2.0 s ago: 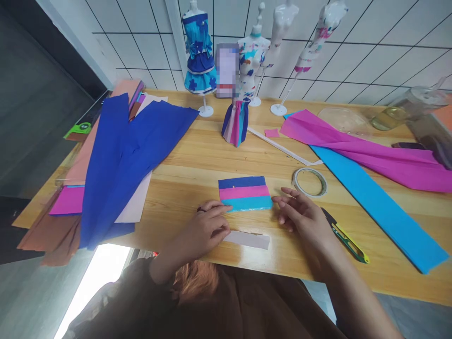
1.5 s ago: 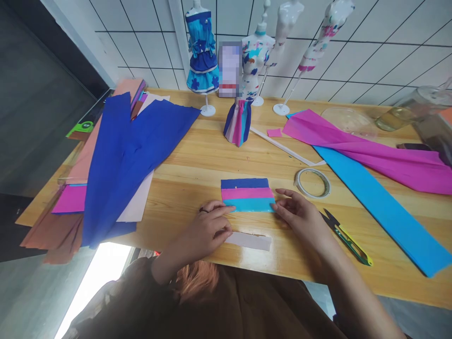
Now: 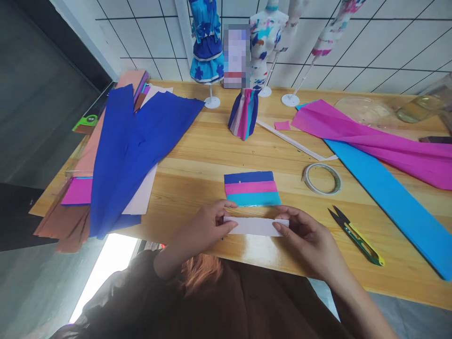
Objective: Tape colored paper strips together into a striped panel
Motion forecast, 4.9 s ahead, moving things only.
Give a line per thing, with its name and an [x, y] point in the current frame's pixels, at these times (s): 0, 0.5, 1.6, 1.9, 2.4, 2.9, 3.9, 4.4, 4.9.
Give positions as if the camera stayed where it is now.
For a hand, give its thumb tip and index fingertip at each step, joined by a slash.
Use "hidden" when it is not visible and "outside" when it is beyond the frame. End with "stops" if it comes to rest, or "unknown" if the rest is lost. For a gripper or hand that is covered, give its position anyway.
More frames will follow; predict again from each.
pale pink paper strip: [256, 226] [259, 219] [257, 214] [265, 224] [259, 223] [255, 218] stops
left hand: [236, 223]/[238, 209] [235, 216]/[223, 185] [236, 218]/[231, 193] [239, 221]/[241, 207] [234, 219]/[232, 223] [232, 211]/[229, 207] [231, 210]/[229, 202] stops
right hand: [277, 224]/[276, 211] [285, 216]/[287, 202] [288, 231]/[285, 219] [300, 245]/[293, 230] [290, 225]/[294, 209] [284, 219]/[290, 204] [283, 217]/[289, 204] stops

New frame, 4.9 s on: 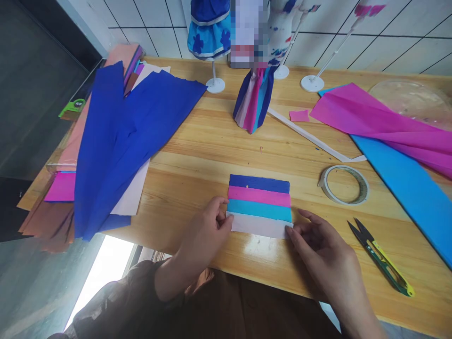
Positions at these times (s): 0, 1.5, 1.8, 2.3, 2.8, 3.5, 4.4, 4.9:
pale pink paper strip: [259, 225] [258, 226] [259, 229] [268, 230] [270, 231] [251, 227] [258, 228] [258, 228]
left hand: [231, 217]/[230, 205] [230, 217]/[231, 204] [230, 217]/[230, 204] [229, 218]/[231, 204] [224, 213]/[228, 201] [229, 212]/[226, 192] [226, 208]/[225, 191] [227, 223]/[229, 204]
right hand: [291, 228]/[296, 213] [290, 247]/[302, 221] [278, 250]/[288, 226] [243, 243]/[239, 218] [243, 241]/[240, 215] [264, 246]/[268, 219] [303, 248]/[315, 223] [288, 184]/[288, 171]

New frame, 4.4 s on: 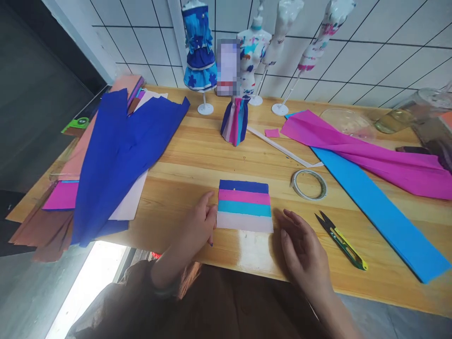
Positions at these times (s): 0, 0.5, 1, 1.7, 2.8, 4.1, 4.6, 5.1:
pale pink paper strip: [244, 222] [244, 222] [244, 224] [242, 228] [245, 232] [248, 222] [235, 202] [238, 201]
striped paper panel: [244, 198] [244, 199] [241, 204] [241, 208] [248, 210] [268, 208] [259, 199] [258, 196]
left hand: [216, 206]/[216, 194] [218, 217]/[220, 204] [210, 221]/[214, 211] [217, 221]/[210, 193] [224, 223]/[234, 196] [242, 192]/[242, 160] [237, 164]/[237, 145] [222, 150]/[227, 142]
right hand: [281, 236]/[288, 215] [265, 185]/[266, 175] [254, 202]/[259, 201] [261, 200]/[263, 199] [269, 228]/[263, 189] [270, 228]/[276, 188] [266, 193]/[269, 173] [260, 180]/[257, 176]

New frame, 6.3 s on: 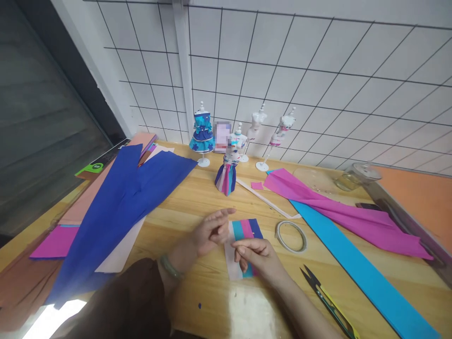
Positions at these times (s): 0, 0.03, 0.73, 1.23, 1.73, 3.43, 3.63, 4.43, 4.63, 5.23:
pale pink paper strip: [231, 254] [231, 254] [231, 254] [231, 254] [231, 255] [215, 255] [214, 265] [207, 261] [212, 243] [216, 224]
striped paper panel: [248, 235] [248, 235] [248, 235] [248, 235] [250, 254] [216, 249] [213, 263] [218, 267] [225, 251] [228, 234]
left hand: [227, 219]/[234, 213] [225, 216]/[231, 210] [217, 206]/[217, 202] [226, 217]/[225, 206] [230, 227]/[238, 224] [227, 225]/[227, 221] [228, 231]/[231, 223] [222, 227]/[232, 211] [220, 217]/[228, 206] [227, 223]/[227, 211]

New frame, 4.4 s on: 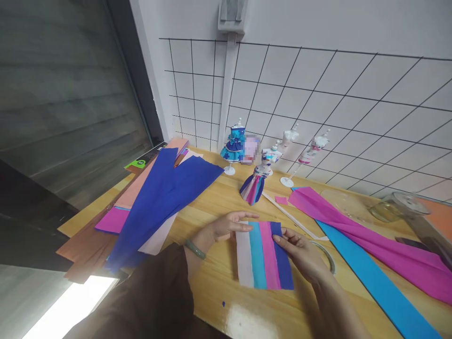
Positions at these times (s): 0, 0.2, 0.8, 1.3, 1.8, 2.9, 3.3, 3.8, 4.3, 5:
pale pink paper strip: [244, 256] [247, 242] [246, 228] [243, 221] [244, 226] [249, 225] [256, 229] [246, 226] [243, 233] [245, 226]
striped paper panel: [268, 255] [270, 246] [263, 236] [258, 236] [252, 249] [258, 244] [260, 245] [263, 237] [257, 250] [255, 241]
yellow and black thread snips: [362, 329] [362, 329] [362, 329] [362, 329] [362, 329] [362, 329] [362, 329] [362, 329] [362, 329] [347, 316]
left hand: [253, 231]/[260, 219] [251, 222]/[256, 214] [255, 229]/[252, 219] [249, 227]/[251, 218] [248, 232]/[251, 224] [252, 232]/[255, 220] [258, 237]/[262, 223] [253, 230]/[252, 222] [249, 236]/[248, 232] [250, 231]/[248, 224]
right hand: [274, 237]/[271, 239] [280, 232]/[277, 234] [276, 236]/[274, 223] [270, 239]/[271, 224] [261, 236]/[260, 221] [280, 232]/[282, 223] [280, 234]/[276, 219] [271, 239]/[271, 226] [266, 253]/[267, 241] outside/[346, 327]

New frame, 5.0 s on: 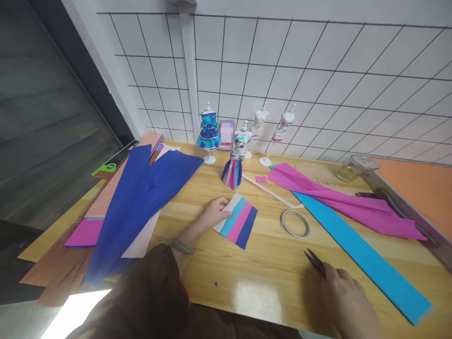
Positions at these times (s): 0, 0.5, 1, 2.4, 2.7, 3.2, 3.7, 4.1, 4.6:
pale pink paper strip: [228, 210] [224, 210] [223, 218] [238, 227] [243, 234] [245, 224] stops
striped paper panel: [239, 222] [237, 216] [238, 222] [258, 232] [260, 243] [265, 232] [265, 230] [262, 229] [261, 229]
yellow and black thread snips: [319, 266] [286, 254] [277, 247] [300, 244] [288, 253] [290, 243] [288, 234] [287, 232] [285, 230]
left hand: [233, 214]/[231, 208] [236, 213]/[236, 207] [236, 218]/[241, 208] [243, 230]/[249, 236] [239, 237]/[250, 246] [245, 230]/[241, 235] [248, 223]/[239, 231] [245, 224]/[239, 232] [243, 223]/[237, 231]
right hand: [333, 284]/[321, 275] [291, 260]/[282, 254] [276, 246]/[266, 244] [281, 244]/[281, 231] [278, 255]/[273, 240] [276, 244]/[278, 231] [275, 236]/[279, 223] stops

